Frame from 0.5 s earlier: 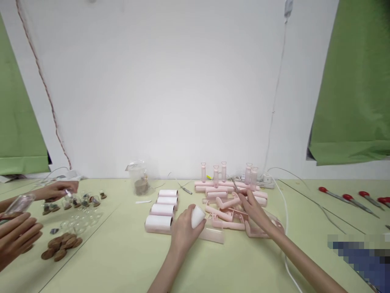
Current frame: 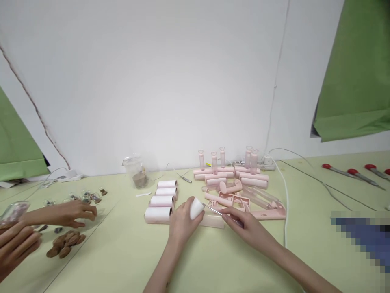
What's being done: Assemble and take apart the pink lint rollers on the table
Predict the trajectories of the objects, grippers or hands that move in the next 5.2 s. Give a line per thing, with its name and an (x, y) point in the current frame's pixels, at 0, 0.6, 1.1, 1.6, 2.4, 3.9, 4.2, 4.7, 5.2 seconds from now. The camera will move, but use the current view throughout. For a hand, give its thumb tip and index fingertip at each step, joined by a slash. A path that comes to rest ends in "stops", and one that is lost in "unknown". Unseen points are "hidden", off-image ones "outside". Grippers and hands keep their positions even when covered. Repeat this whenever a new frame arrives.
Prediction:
thin metal pry tool: (214, 211) (231, 183) (242, 179) (256, 172) (239, 215) hidden (236, 210) (241, 210) (237, 184)
white lint roll: (196, 208) (199, 207) (202, 207) (205, 203) (212, 217) (161, 228) stops
translucent roller spindle: hidden hidden (207, 204) (234, 185) (232, 227) hidden hidden hidden hidden
white lint roll: hidden hidden hidden hidden hidden (211, 173) (221, 243) (209, 255) (213, 254)
translucent pink roller cover: hidden hidden hidden hidden hidden (212, 176) (222, 251) (209, 260) (212, 259)
pink roller frame: (215, 177) (215, 177) (215, 177) (215, 177) (215, 177) (210, 169) (223, 237) (211, 252) (214, 251)
translucent pink roller handle: (214, 164) (214, 164) (214, 164) (214, 164) (214, 164) (221, 155) (220, 212) (220, 218) (221, 219)
left hand: (200, 212)/(195, 199) (203, 215)/(196, 196) (209, 210)/(205, 197) (204, 211)/(205, 192) (211, 227)/(208, 203) (194, 225)/(204, 205) (227, 217)/(226, 206) (223, 225)/(220, 229) unknown
right hand: (224, 216)/(219, 217) (243, 192)/(236, 192) (210, 204)/(208, 205) (250, 176)/(239, 178) (244, 203)/(237, 211) (218, 157)/(218, 157) (227, 209)/(223, 203) (240, 214)/(233, 197) (230, 203)/(239, 213)

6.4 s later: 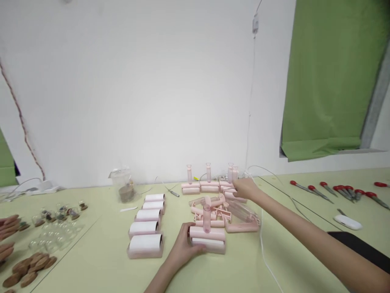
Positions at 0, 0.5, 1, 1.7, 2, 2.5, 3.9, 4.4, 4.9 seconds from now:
thin metal pry tool: hidden hidden (230, 224) (222, 197) (219, 206) (210, 230) (217, 234) (239, 189) (232, 196)
white lint roll: (208, 243) (202, 226) (196, 240) (201, 245) (195, 242) (192, 233) (203, 255) (185, 235) (191, 228)
translucent pink roller cover: (208, 248) (201, 236) (200, 234) (198, 229) stops
pink roller frame: (207, 234) (201, 217) (204, 235) (212, 248) (205, 241) (198, 220) (216, 264) (224, 195) (220, 194)
translucent pink roller handle: (207, 218) (214, 205) (226, 226) (219, 200) hidden hidden hidden hidden hidden
left hand: (203, 248)/(196, 226) (198, 241)/(187, 221) (209, 237)/(212, 239) (210, 242)/(208, 235) (204, 234)/(199, 226) (200, 234)/(195, 230) (220, 248)/(209, 242) (196, 222)/(187, 226) (197, 230)/(191, 219)
right hand: (225, 189)/(230, 188) (207, 206)/(210, 207) (214, 224)/(214, 227) (225, 201)/(225, 198) (221, 201)/(220, 205) (216, 237)/(211, 245) (216, 237)/(217, 238) (235, 189)/(238, 193) (230, 196)/(230, 194)

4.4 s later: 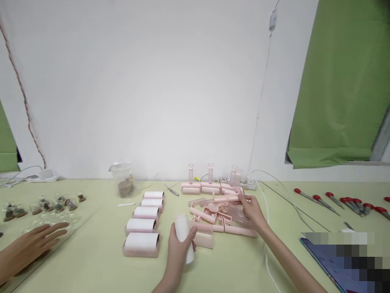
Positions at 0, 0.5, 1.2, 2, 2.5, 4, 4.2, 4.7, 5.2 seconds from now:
thin metal pry tool: (243, 194) (235, 200) (211, 235) (227, 193) hidden (194, 180) (197, 184) (205, 197) (217, 214)
white lint roll: (184, 237) (190, 230) (188, 232) (194, 217) (196, 220) (145, 243) (145, 242) (137, 239) (137, 239)
translucent pink roller cover: (204, 238) (204, 238) (204, 238) (204, 238) (204, 238) (144, 255) (143, 251) (135, 249) (135, 249)
white lint roll: hidden hidden hidden hidden hidden hidden hidden (187, 209) (177, 259)
translucent pink roller cover: hidden hidden hidden hidden hidden hidden hidden (186, 213) (174, 266)
pink roller frame: (191, 185) (191, 185) (191, 185) (191, 185) (191, 185) (191, 185) (191, 185) (187, 201) (179, 256)
translucent pink roller handle: (191, 173) (191, 173) (191, 173) (191, 173) (191, 173) (191, 173) (190, 174) (196, 184) (188, 211)
left hand: (196, 225)/(186, 228) (196, 233)/(191, 221) (189, 236)/(187, 218) (199, 221)/(195, 207) (205, 227)/(202, 210) (141, 255)/(153, 234) (144, 246)/(149, 224) (170, 214)/(159, 197) (192, 218)/(189, 221)
right hand: (238, 193)/(241, 198) (232, 200)/(233, 198) (216, 239)/(208, 237) (220, 197)/(222, 197) (204, 217)/(202, 223) (193, 180)/(194, 172) (188, 170)/(189, 167) (199, 177)/(201, 170) (222, 219)/(216, 218)

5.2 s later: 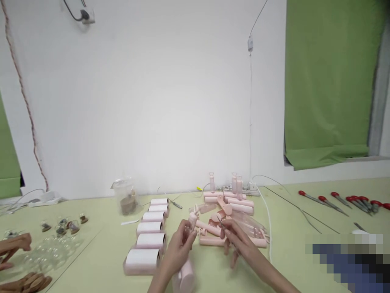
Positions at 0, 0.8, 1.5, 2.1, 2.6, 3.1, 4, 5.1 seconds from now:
thin metal pry tool: (221, 223) (231, 245) (232, 256) (204, 196) hidden hidden hidden (213, 245)
white lint roll: (184, 277) outside (191, 290) (207, 286) (209, 270) (209, 235) (198, 274) (192, 246)
translucent pink roller cover: (182, 284) (201, 292) (191, 289) (204, 290) (204, 277) (206, 253) (204, 245) (204, 245)
pink roller frame: (187, 273) outside outside (212, 279) (210, 256) (211, 224) (211, 273) (197, 233)
translucent pink roller handle: (192, 223) (211, 243) (219, 267) (200, 236) (208, 237) (229, 213) (199, 206) hidden
left hand: (196, 230)/(194, 234) (215, 252)/(212, 253) (225, 279)/(222, 276) (207, 245)/(204, 240) (205, 281)/(194, 235) (202, 262)/(188, 231) (206, 265)/(211, 264) (197, 249)/(196, 238)
right hand: (227, 228)/(220, 228) (227, 245)/(224, 232) (226, 250)/(239, 261) (202, 198)/(204, 199) (210, 204)/(213, 202) (223, 213)/(224, 213) (201, 204)/(202, 204) (217, 254)/(208, 244)

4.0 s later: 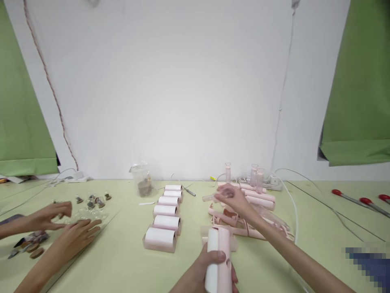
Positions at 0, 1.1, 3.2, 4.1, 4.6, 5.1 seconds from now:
thin metal pry tool: hidden (229, 235) (255, 235) (221, 227) (226, 232) (224, 235)
white lint roll: (212, 259) (206, 233) (210, 240) (201, 225) (202, 227) (204, 231)
pink roller frame: (224, 259) (211, 221) (258, 253) hidden hidden hidden
left hand: (222, 254)/(225, 252) (212, 236)/(211, 227) (228, 239)/(213, 233) (207, 226)/(201, 214) (203, 229)/(200, 213) (203, 233)/(201, 216)
right hand: (217, 194)/(217, 194) (234, 245)/(224, 234) (249, 236)/(252, 240) (229, 232)/(222, 231) (233, 235)/(225, 234) (229, 238)/(223, 238)

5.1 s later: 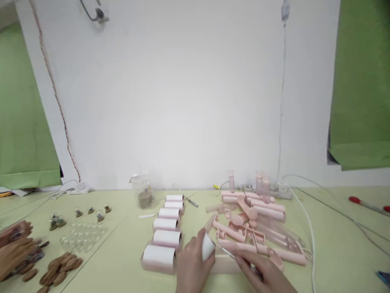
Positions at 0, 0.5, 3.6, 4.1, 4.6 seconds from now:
thin metal pry tool: (229, 253) (233, 245) hidden hidden hidden
white lint roll: (207, 247) (208, 248) hidden (159, 273) (149, 266)
translucent pink roller cover: (225, 265) (225, 265) hidden (158, 285) (149, 278)
pink lint roller: (232, 195) (232, 195) (232, 195) (232, 195) (223, 185)
left hand: (206, 249)/(204, 229) (208, 255)/(204, 238) unknown
right hand: (234, 257)/(228, 256) (241, 250)/(237, 256) (200, 205)/(200, 203) (225, 176)/(228, 167) (230, 177)/(234, 166)

